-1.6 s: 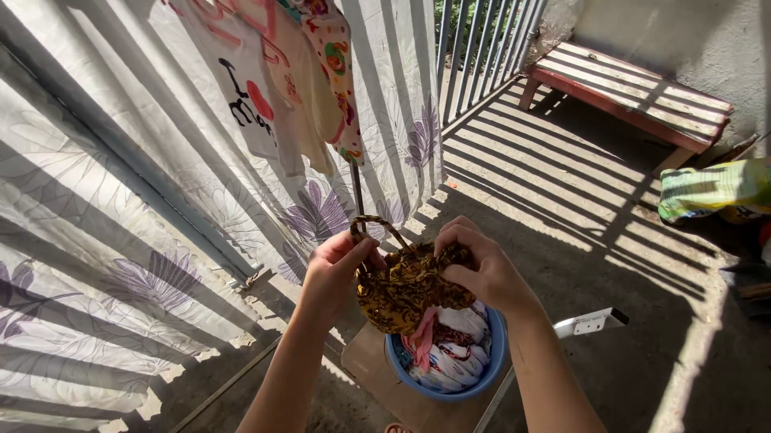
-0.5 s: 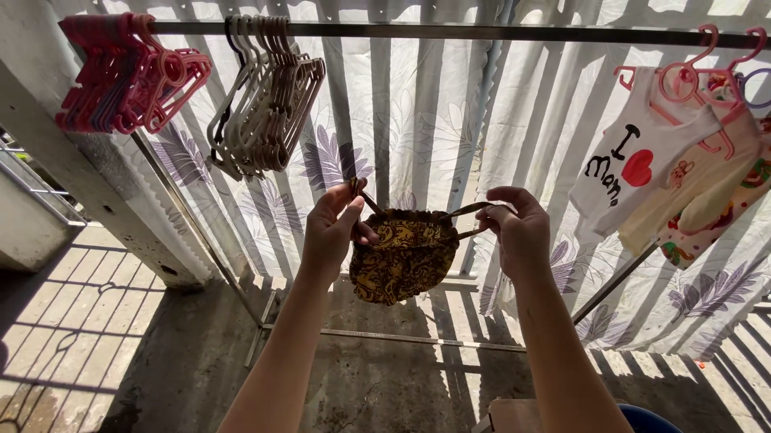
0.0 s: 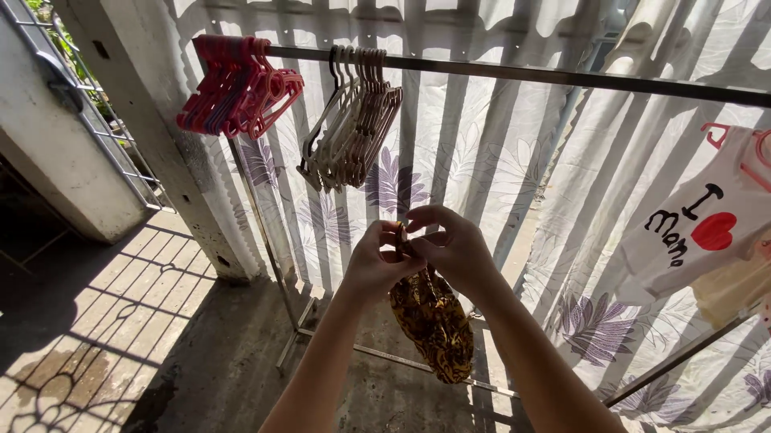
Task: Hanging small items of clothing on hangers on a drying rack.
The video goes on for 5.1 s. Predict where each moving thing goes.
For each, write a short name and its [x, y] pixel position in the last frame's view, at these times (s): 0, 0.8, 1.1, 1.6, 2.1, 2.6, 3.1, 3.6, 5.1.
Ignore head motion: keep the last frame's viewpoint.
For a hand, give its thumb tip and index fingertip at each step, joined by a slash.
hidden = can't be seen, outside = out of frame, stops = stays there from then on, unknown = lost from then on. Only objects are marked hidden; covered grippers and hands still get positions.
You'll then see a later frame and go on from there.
yellow and black patterned top: [432, 322] [292, 256] [289, 254] [303, 272] [450, 303] [559, 342] [593, 322] [586, 341] [523, 297]
pink plastic hanger with ring: [282, 91] [298, 94] [302, 90] [301, 101] [516, 172] [637, 249] [651, 302] [652, 299] [531, 212]
left hand: [422, 259]/[405, 232] [283, 199]/[275, 179] [286, 199]/[282, 184] [317, 214]/[318, 198] [478, 249]/[479, 226] [545, 254]/[554, 236] [531, 239]/[544, 237] [536, 254]/[548, 247] [475, 212]/[478, 204]
right hand: [414, 242]/[410, 216] [281, 112]/[305, 113] [291, 115]/[293, 116] [307, 122]/[313, 136] [540, 212]/[529, 220] [664, 306]/[650, 299] [704, 356]/[692, 345] [699, 353]/[687, 343] [643, 296]/[656, 266]

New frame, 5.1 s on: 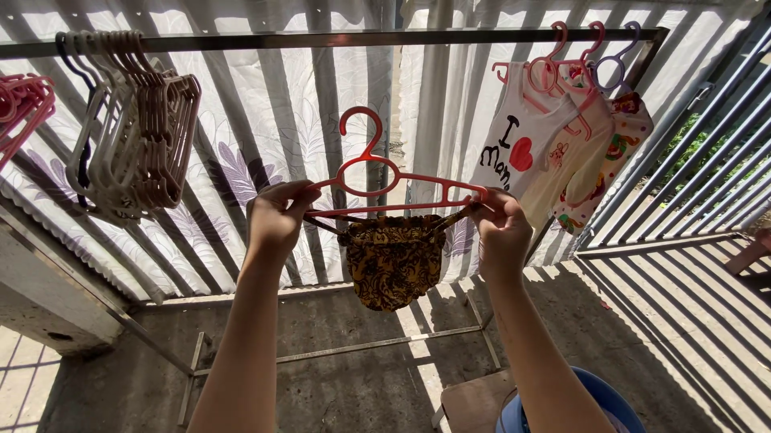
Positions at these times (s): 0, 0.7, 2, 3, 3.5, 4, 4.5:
yellow and black patterned top: [393, 262] [348, 260] [356, 279] [481, 184] [475, 190] [479, 168] [479, 168]
pink plastic hanger with ring: [369, 180] [318, 174] [353, 181] [512, 80] [514, 90] stops
left hand: [317, 197]/[318, 188] [261, 193]/[259, 184] [291, 191]/[295, 181] [495, 102]/[501, 77] [497, 148]/[486, 107] [559, 338]/[567, 336] outside
right hand: [481, 223]/[482, 195] [418, 199]/[413, 192] [450, 194]/[447, 176] [555, 103]/[552, 110] [536, 168]/[542, 158] [607, 345]/[598, 338] outside

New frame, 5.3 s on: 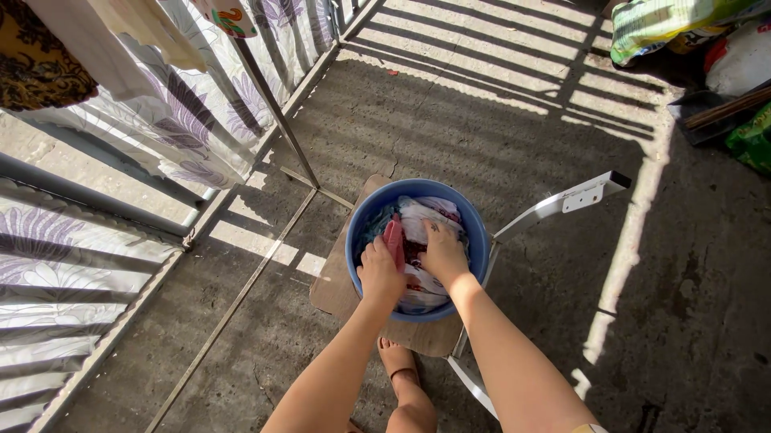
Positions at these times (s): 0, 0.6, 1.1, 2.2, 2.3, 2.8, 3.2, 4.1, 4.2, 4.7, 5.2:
pink baby pants: [394, 238] [396, 264] [426, 248] [88, 330] [84, 343] [60, 401] [35, 402] outside outside outside outside
left hand: [415, 284]/[382, 239] [398, 285]/[391, 273] [389, 255]/[397, 248] outside outside outside outside outside outside outside outside
right hand: [420, 258]/[425, 219] [414, 268]/[415, 266] [440, 196]/[437, 203] [103, 250]/[88, 240] [98, 258]/[77, 254] [95, 319]/[42, 315] [37, 326]/[43, 341] unknown

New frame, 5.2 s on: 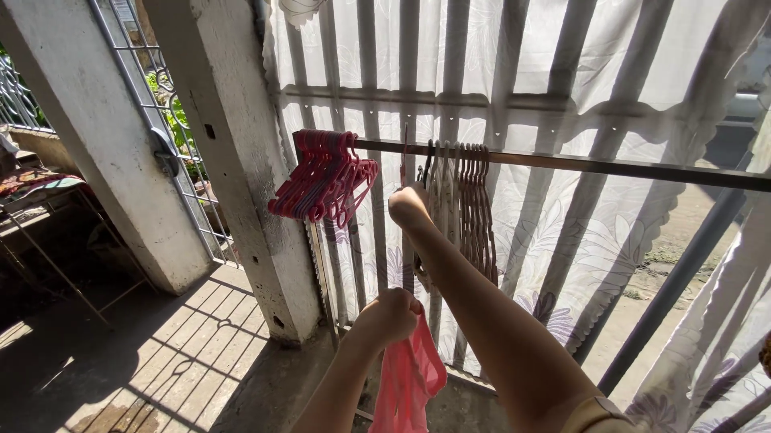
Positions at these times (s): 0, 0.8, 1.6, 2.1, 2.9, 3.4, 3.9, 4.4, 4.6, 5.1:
pink baby pants: [407, 379] outside outside outside outside outside outside outside outside outside
pink plastic hanger with ring: [405, 174] [693, 298] [742, 377] [757, 408] [747, 401] [736, 376] outside outside outside outside
left hand: [410, 316]/[419, 315] [613, 380]/[620, 387] [626, 365]/[653, 353] [599, 336]/[612, 328] [682, 391]/[694, 381] [665, 365]/[692, 359] [648, 355]/[606, 307] [661, 301]/[656, 297] [685, 279]/[683, 278] [665, 296]/[666, 303]
right hand: [406, 200]/[409, 204] [677, 380]/[682, 376] outside outside outside outside outside outside outside outside

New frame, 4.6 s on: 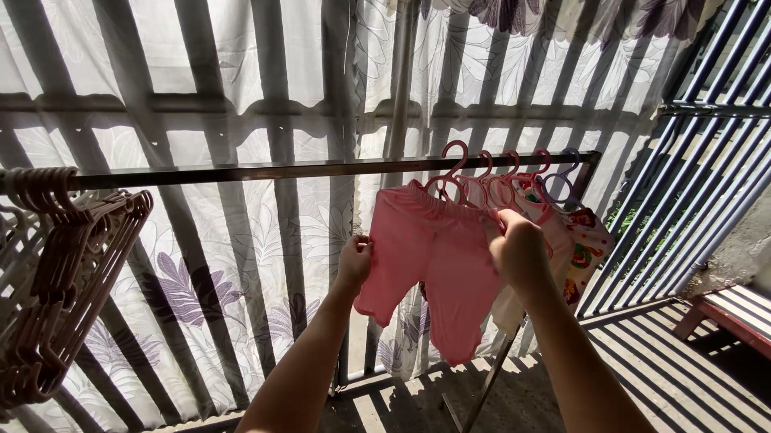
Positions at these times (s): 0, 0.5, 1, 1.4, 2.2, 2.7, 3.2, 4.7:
pink baby pants: [431, 253] [435, 258] [425, 262] [421, 255] [421, 263] [413, 262] stops
pink plastic hanger with ring: [443, 192] [422, 196] stops
left hand: [371, 244]/[371, 243] [370, 260]/[374, 265] [346, 267]/[352, 271] [350, 275]/[347, 278] [425, 316]/[433, 327] [404, 352]/[410, 366] outside [456, 430]/[456, 394]
right hand: [504, 231]/[494, 212] [436, 275]/[447, 268] [403, 312]/[399, 319] [468, 316]/[481, 319] [443, 329]/[439, 332] [464, 383]/[477, 366] outside [494, 401]/[490, 403]

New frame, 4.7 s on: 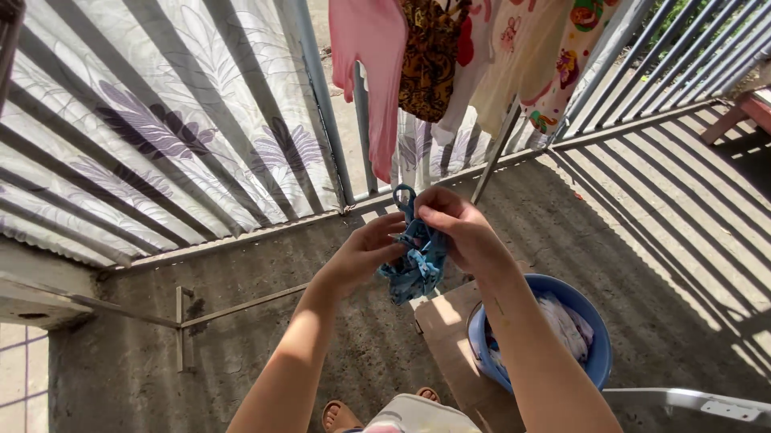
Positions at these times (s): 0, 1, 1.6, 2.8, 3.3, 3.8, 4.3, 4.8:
blue patterned strappy top: [416, 259] [259, 232] [210, 212] [223, 250] [231, 215] [219, 332] [49, 325] [11, 331]
left hand: [401, 243]/[406, 211] [249, 219]/[241, 211] [130, 210]/[128, 199] [141, 219]/[114, 219] [160, 199]/[154, 190] [126, 246]/[91, 196] outside outside
right hand: [427, 211]/[423, 214] [199, 164]/[185, 131] [245, 141]/[244, 134] [186, 119]/[180, 132] [209, 127]/[211, 147] [118, 223]/[111, 204] outside outside

